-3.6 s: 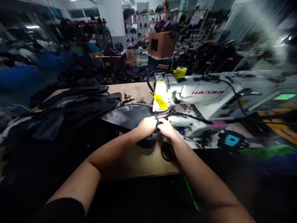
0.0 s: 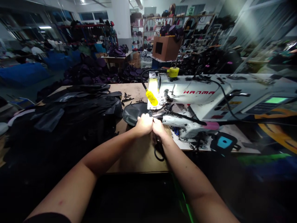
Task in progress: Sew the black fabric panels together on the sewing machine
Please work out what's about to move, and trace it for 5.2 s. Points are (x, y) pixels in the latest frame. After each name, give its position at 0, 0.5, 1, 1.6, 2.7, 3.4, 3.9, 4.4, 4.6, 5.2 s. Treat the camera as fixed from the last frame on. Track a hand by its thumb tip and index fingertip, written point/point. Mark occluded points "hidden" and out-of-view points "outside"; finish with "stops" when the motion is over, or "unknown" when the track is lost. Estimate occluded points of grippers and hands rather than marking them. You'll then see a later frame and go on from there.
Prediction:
black leather-like sewn panel: (135, 114) (135, 113) (134, 111) (134, 113) (132, 119) (124, 124) (124, 127) (122, 128) (112, 141) (128, 79)
black scissors: (159, 151) (159, 151) (159, 151) (159, 151) (159, 151) (159, 151) (158, 146) (146, 122) (147, 138) (144, 147)
left hand: (152, 122)/(151, 122) (148, 124)/(148, 124) (150, 123)/(148, 119) (137, 124)/(138, 125) (136, 104)/(135, 104) (122, 106)/(116, 110) (114, 113)/(108, 118) (113, 115)/(107, 121) (113, 118)/(107, 120) (114, 133)/(113, 128)
right hand: (151, 121)/(149, 123) (148, 123)/(146, 123) (148, 118)/(147, 120) (147, 118)/(146, 120) (149, 119)/(149, 125) (151, 121)/(150, 125) (161, 152)/(160, 143) (144, 118)/(145, 123) (145, 135)/(147, 135) (145, 148)/(145, 142)

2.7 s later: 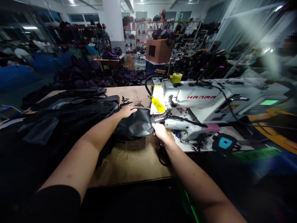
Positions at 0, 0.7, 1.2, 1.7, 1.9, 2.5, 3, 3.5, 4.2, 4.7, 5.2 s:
black leather-like sewn panel: (134, 125) (127, 130) (127, 134) (125, 136) (117, 151) (127, 83) hidden hidden hidden hidden hidden
black scissors: (162, 154) (162, 154) (162, 151) (151, 128) (152, 144) (149, 154) (151, 151) (158, 144) (158, 144) stops
left hand: (137, 109)/(135, 109) (124, 112)/(118, 117) (116, 120)/(109, 126) (116, 122)/(109, 129) (116, 126)/(109, 128) (115, 141)/(113, 135) (103, 146)/(105, 142) (109, 134)/(111, 126) (108, 126)/(109, 119) (35, 209)/(33, 206) outside
right hand: (152, 124)/(153, 130) (154, 126)/(153, 130) (165, 156)/(163, 147) (148, 124)/(149, 128) (149, 141)/(150, 140) (149, 154)/(148, 148) (151, 154)/(153, 147) (160, 148)/(160, 146) (160, 150)/(160, 148) unknown

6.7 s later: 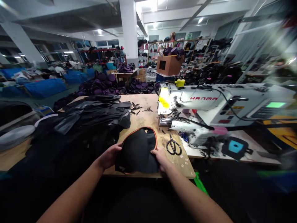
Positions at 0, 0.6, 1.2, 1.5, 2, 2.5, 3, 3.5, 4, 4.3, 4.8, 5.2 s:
black fabric piece with red trim: (138, 152) (143, 151) (142, 159) (141, 159) (136, 151) (142, 149) (145, 153) (143, 151) (138, 140) (142, 144) (144, 147) (145, 142)
left hand: (124, 149)/(130, 143) (124, 167)/(131, 156) (143, 173)/(143, 161) (143, 181)/(145, 168) (130, 154)/(130, 154) (143, 129)/(141, 126) (153, 128)/(151, 125) (147, 126)/(146, 123) (150, 117)/(147, 121) (145, 123)/(147, 122) (145, 123)/(149, 118) (149, 122)/(152, 121)
right hand: (150, 149)/(149, 148) (163, 153)/(161, 142) (143, 158)/(144, 148) (139, 166)/(140, 149) (150, 128)/(146, 125) (147, 133)/(143, 128) (213, 164)/(210, 159) (236, 177)/(238, 180) (135, 141)/(132, 129) (147, 130)/(148, 126) (151, 141)/(151, 137) (152, 126)/(156, 131)

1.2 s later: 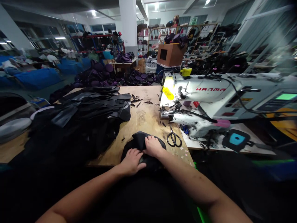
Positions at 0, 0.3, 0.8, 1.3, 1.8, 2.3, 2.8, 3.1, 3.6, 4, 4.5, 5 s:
black fabric piece with red trim: (143, 152) (142, 152) (138, 145) (144, 143) (147, 147) (144, 145) (140, 134) (144, 137) (146, 141) (146, 136) stops
left hand: (144, 165)/(144, 154) (144, 173)/(145, 160) (131, 148)/(131, 148) (144, 123)/(142, 120) (155, 122)/(153, 119) (149, 120)/(148, 116) (152, 110)/(149, 114) (147, 117)/(149, 115) (147, 117)/(150, 111) (151, 116)/(153, 114) (154, 113)/(153, 115) (153, 112)/(153, 113)
right hand: (144, 151)/(144, 141) (140, 158)/(141, 143) (152, 122)/(147, 119) (148, 126)/(144, 122) (213, 156)/(210, 152) (234, 168)/(235, 171) (137, 135)/(133, 122) (149, 124)/(149, 119) (153, 135)/(152, 131) (154, 119)/(157, 124) (154, 120)/(155, 123) (156, 117)/(156, 122)

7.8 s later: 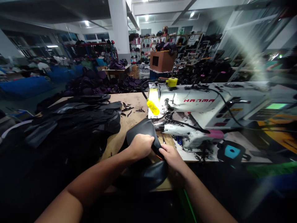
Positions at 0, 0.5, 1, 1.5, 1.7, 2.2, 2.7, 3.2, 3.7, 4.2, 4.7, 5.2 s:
black fabric piece with red trim: (145, 152) (140, 139) (139, 140) (140, 140) (140, 139) (140, 141) (141, 141) (146, 147) (140, 144) (138, 144) (140, 140) (138, 133)
left hand: (151, 144)/(150, 145) (154, 133)/(152, 132) (150, 131)/(150, 132) (148, 137)/(149, 138) (142, 138)/(137, 145) (146, 151)/(142, 150) (142, 144)/(144, 144) (163, 184)/(162, 185) (147, 130)/(150, 130) (146, 130)/(148, 131) (151, 129)/(150, 130) (152, 128)/(152, 129)
right hand: (159, 148)/(158, 153) (154, 131)/(152, 133) (153, 131)/(155, 137) (154, 132)/(158, 137) (153, 133)/(156, 137) (154, 130)/(155, 137) (154, 132)/(157, 137) (153, 142)/(151, 137) (154, 132)/(157, 136) (153, 132)/(153, 135) (157, 133)/(157, 133) (155, 130)/(156, 133)

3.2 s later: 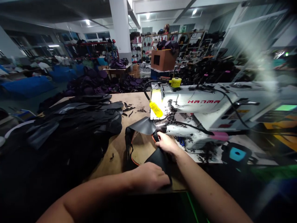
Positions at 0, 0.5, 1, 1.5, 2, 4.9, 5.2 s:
black fabric piece with red trim: (148, 149) (141, 146) (140, 146) (142, 142) (139, 134) (135, 131) (136, 131)
left hand: (166, 188)/(165, 190) (149, 132)/(152, 131) (148, 131)/(149, 132) (153, 131)/(151, 131) (154, 130)/(153, 130) (153, 145)/(153, 147) unknown
right hand: (155, 144)/(153, 138) (156, 134)/(159, 138) (155, 133)/(155, 136) (159, 134)/(159, 135) (157, 132)/(158, 135) (154, 137)/(153, 140) unknown

